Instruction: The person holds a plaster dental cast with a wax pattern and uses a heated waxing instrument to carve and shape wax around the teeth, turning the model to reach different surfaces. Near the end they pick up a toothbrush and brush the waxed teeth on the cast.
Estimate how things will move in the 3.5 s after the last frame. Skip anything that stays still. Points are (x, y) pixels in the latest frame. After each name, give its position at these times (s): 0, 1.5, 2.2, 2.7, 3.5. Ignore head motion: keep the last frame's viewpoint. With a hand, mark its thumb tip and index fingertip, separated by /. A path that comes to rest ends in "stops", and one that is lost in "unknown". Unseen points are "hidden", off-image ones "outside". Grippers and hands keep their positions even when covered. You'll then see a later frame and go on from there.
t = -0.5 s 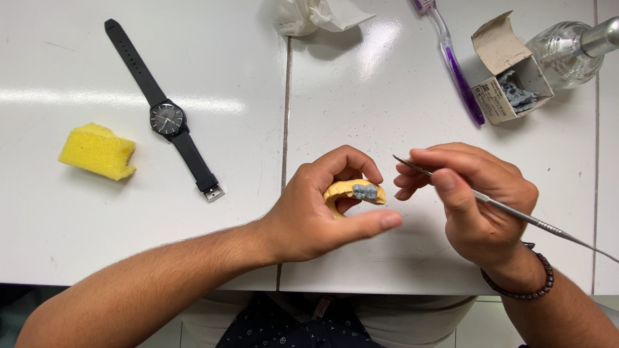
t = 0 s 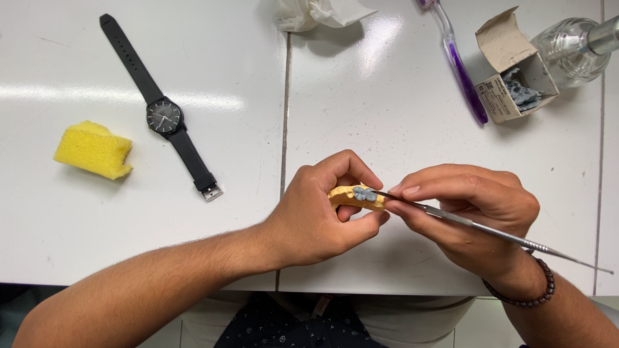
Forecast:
yellow plaster dental cast with blue wax: (358, 196) (357, 196) (356, 178) (357, 143) (331, 123)
metal wax carving instrument: (488, 230) (519, 209) (479, 81) (400, 55) (400, 55)
purple toothbrush: (455, 56) (455, 56) (455, 56) (451, 25) (398, 119)
left hand: (380, 222)/(374, 197) (378, 213)/(372, 191) (390, 200)/(372, 172) (389, 169)/(376, 145) (361, 136)/(333, 117)
right hand: (398, 204)/(410, 185) (449, 178)/(468, 175) (449, 111)/(457, 109) (464, 53)/(467, 27) (411, 118)/(403, 98)

